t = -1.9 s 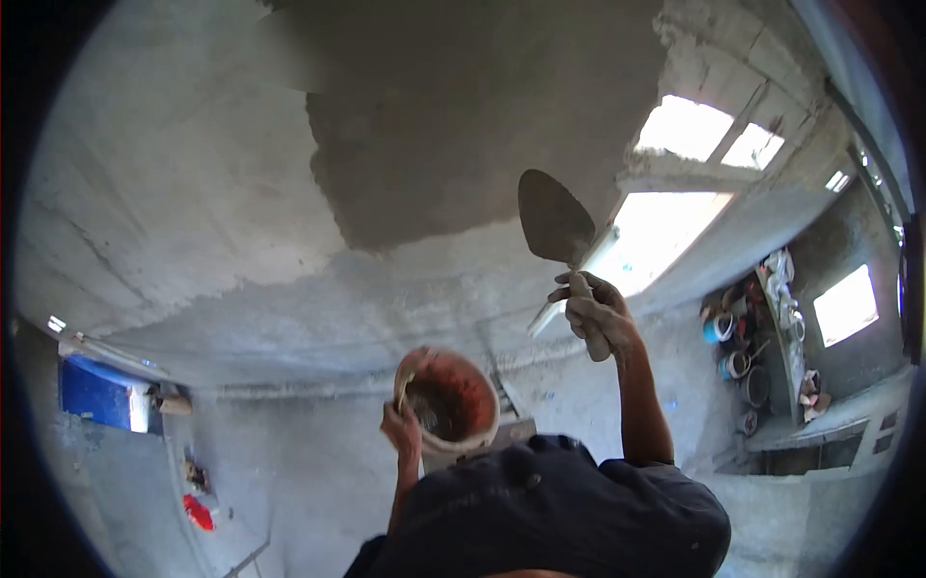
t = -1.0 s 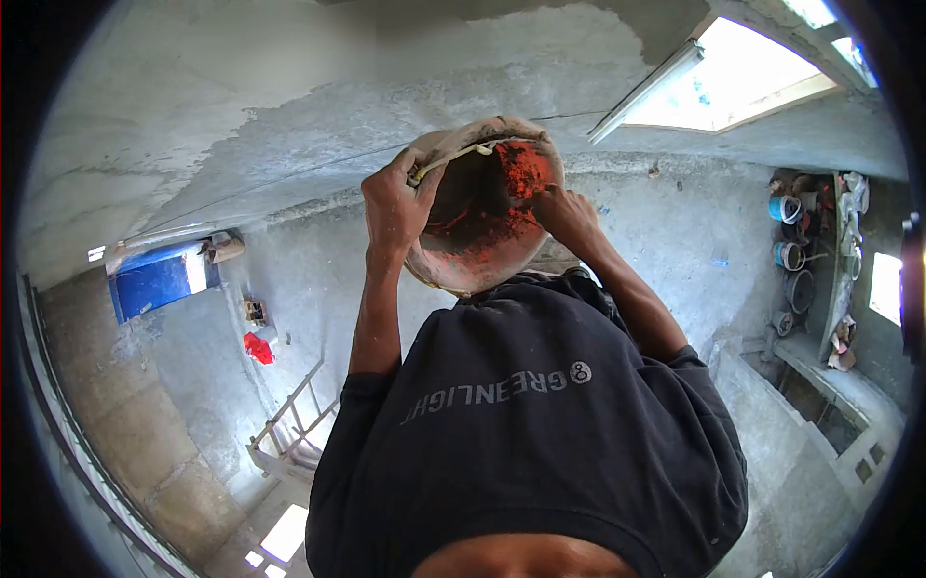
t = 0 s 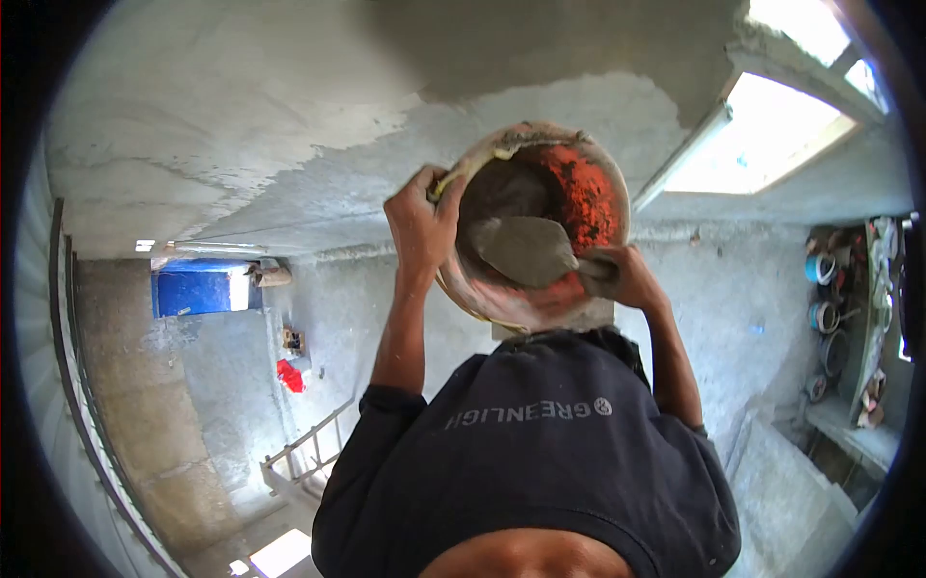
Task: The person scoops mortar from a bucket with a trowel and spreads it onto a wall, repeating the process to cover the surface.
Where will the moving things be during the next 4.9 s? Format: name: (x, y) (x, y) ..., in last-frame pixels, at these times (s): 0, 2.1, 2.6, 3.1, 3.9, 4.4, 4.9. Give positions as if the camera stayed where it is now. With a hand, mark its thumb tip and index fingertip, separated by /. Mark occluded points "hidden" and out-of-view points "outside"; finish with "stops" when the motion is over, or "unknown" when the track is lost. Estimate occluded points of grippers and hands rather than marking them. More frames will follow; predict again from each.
orange mortar bucket: (531, 225) (495, 291) (496, 290) (497, 289) (499, 290) hidden hidden
left hand: (462, 177)/(448, 181) (472, 342)/(470, 340) unknown

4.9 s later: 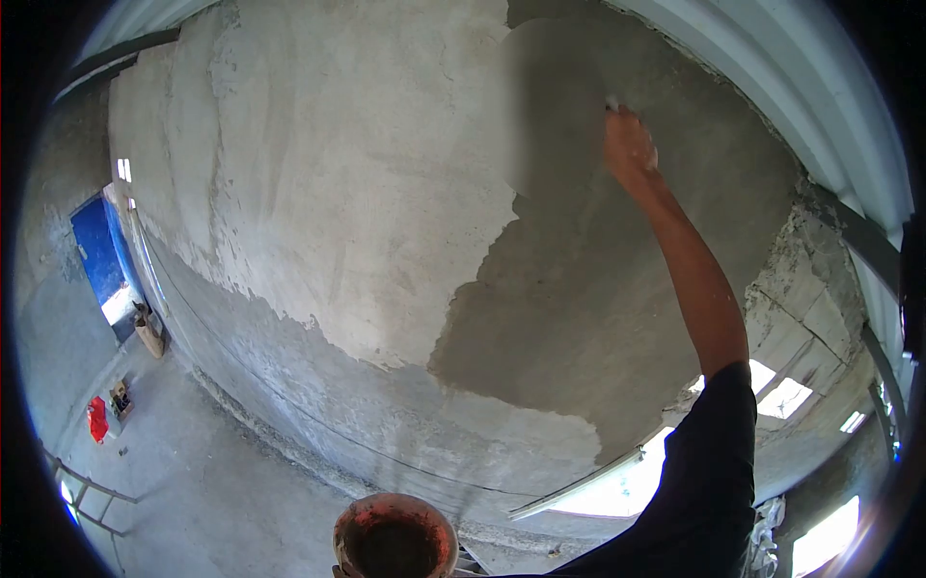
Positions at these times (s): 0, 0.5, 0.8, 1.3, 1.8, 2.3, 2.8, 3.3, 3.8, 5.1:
pointed metal trowel: (606, 98) (604, 80) (602, 69) (607, 108) (600, 103) (598, 85) (597, 74) hidden hidden (563, 55)
right hand: (601, 124)/(594, 108) (587, 84)/(585, 71) (595, 97)/(587, 76) (603, 124)/(600, 106) (590, 123)/(588, 108) (623, 124)/(615, 107) (612, 103)/(612, 92) (579, 120)/(577, 106) (557, 125)/(548, 105) (559, 86)/(557, 80)

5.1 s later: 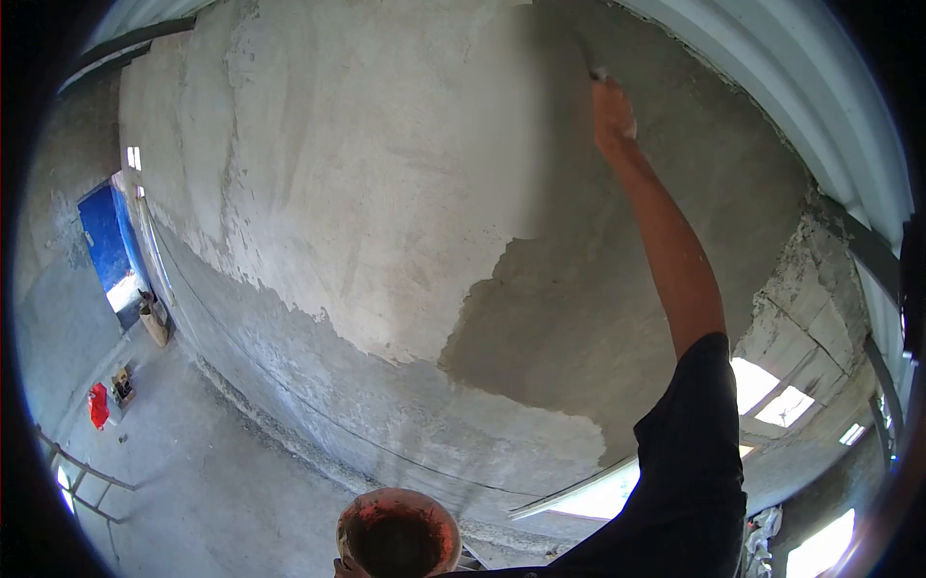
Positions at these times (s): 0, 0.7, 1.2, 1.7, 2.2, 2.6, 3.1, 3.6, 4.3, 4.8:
orange mortar bucket: (398, 539) (398, 538) (406, 533) (454, 532) (487, 521) (523, 515) (564, 506) (546, 497) (469, 524) (413, 542)
pointed metal trowel: (587, 59) (584, 74) (556, 371) (496, 545) hidden hidden hidden hidden (540, 483) (584, 323)
left hand: (357, 554)/(349, 554) (359, 554)/(350, 554) (351, 537)/(352, 546) (435, 506)/(426, 497) (474, 485)/(463, 480) (510, 488)/(502, 478) (546, 476)/(543, 468) (518, 440)/(501, 445) (435, 508)/(423, 516) (372, 558)/(358, 553)
right hand: (582, 90)/(580, 83) (610, 108)/(608, 99) (550, 380)/(560, 359) (506, 559)/(505, 557) (505, 549)/(504, 549) (490, 542)/(483, 533) (499, 529)/(498, 513) (528, 525)/(530, 506) (540, 528)/(534, 511) (593, 351)/(602, 331)

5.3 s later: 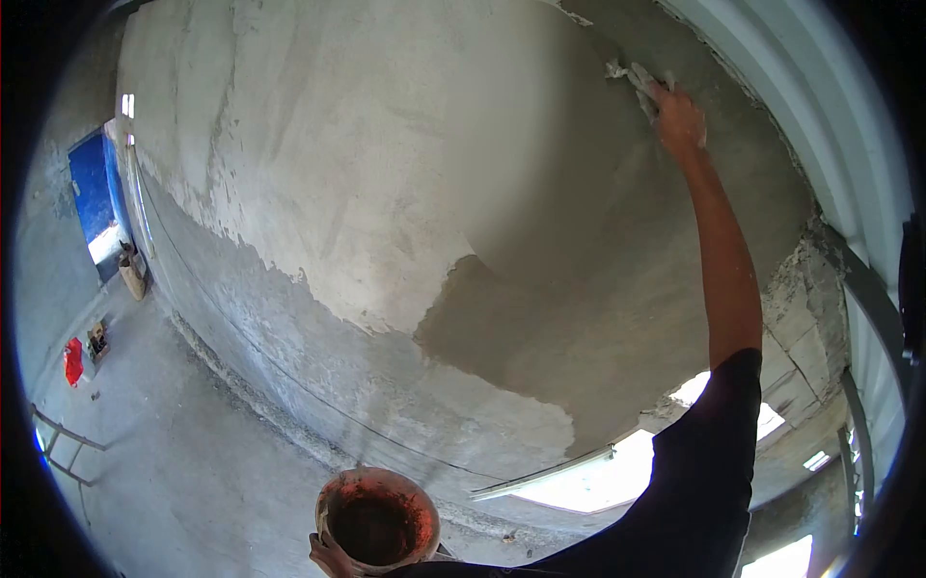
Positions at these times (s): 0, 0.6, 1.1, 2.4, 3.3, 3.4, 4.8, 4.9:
pointed metal trowel: (602, 58) (627, 47) (598, 38) (598, 72) (625, 111) (620, 101) (601, 109) (638, 75)
left hand: (332, 537)/(325, 535) (329, 535)/(327, 537) (338, 538)/(324, 532) (329, 533)/(324, 534) (329, 531)/(324, 533) (327, 528)/(322, 532) (324, 518)/(320, 520) (326, 519)/(322, 520)
right hand: (657, 103)/(650, 81) (677, 93)/(665, 71) (640, 76)/(640, 60) (638, 118)/(636, 100) (653, 169)/(657, 150) (653, 156)/(656, 138) (625, 178)/(626, 166) (659, 135)/(660, 121)

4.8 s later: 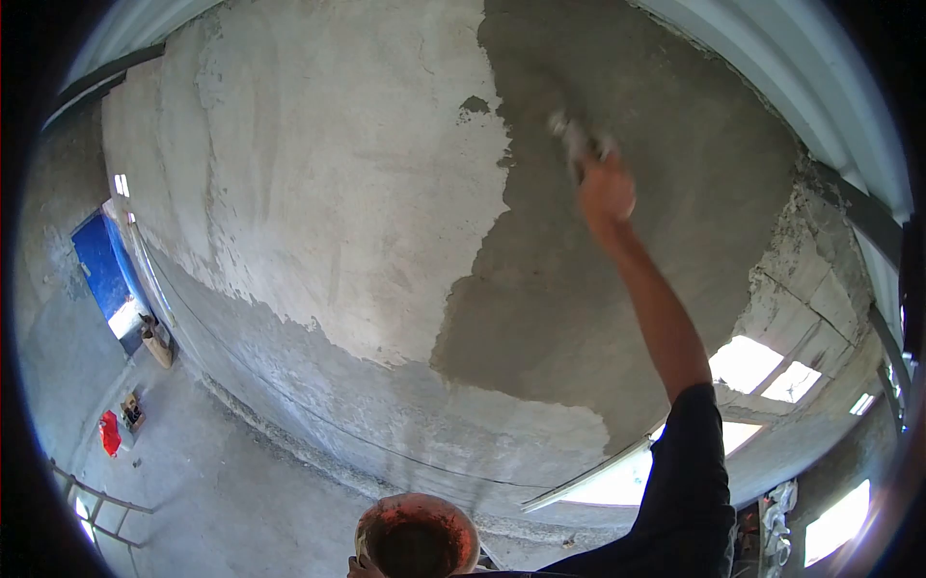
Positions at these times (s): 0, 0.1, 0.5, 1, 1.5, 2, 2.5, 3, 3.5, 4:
pointed metal trowel: (548, 107) (574, 62) (555, 78) (572, 75) (576, 60) (581, 64) (580, 63) (589, 53) (598, 46) (540, 93)
right hand: (589, 170)/(588, 158) (611, 117)/(609, 102) (595, 117)/(594, 104) (603, 117)/(604, 105) (606, 101)/(607, 87) (610, 105)/(610, 92) (609, 104)/(606, 87) (619, 98)/(611, 75) (629, 89)/(621, 61) (588, 135)/(587, 123)

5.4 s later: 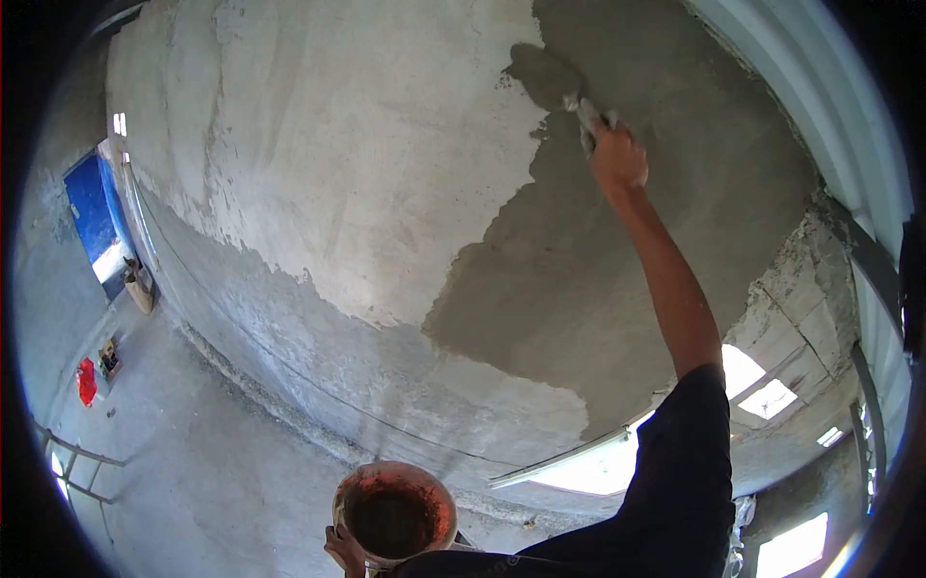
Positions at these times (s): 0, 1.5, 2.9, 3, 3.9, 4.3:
orange mortar bucket: (395, 513) (483, 493) (502, 502) (505, 500) (462, 480) (419, 498)
pointed metal trowel: (558, 90) (480, 502) (456, 510) (457, 513) (528, 453) (541, 364)
left hand: (340, 527)/(338, 533) (475, 454)/(461, 448) (534, 461)/(526, 450) (533, 458)/(523, 447) (422, 467)/(411, 475) (370, 498)/(368, 506)
right hand: (596, 138)/(594, 125) (503, 522)/(504, 520) (482, 525)/(476, 515) (480, 523)/(473, 515) (531, 495)/(527, 482) (539, 412)/(528, 400)

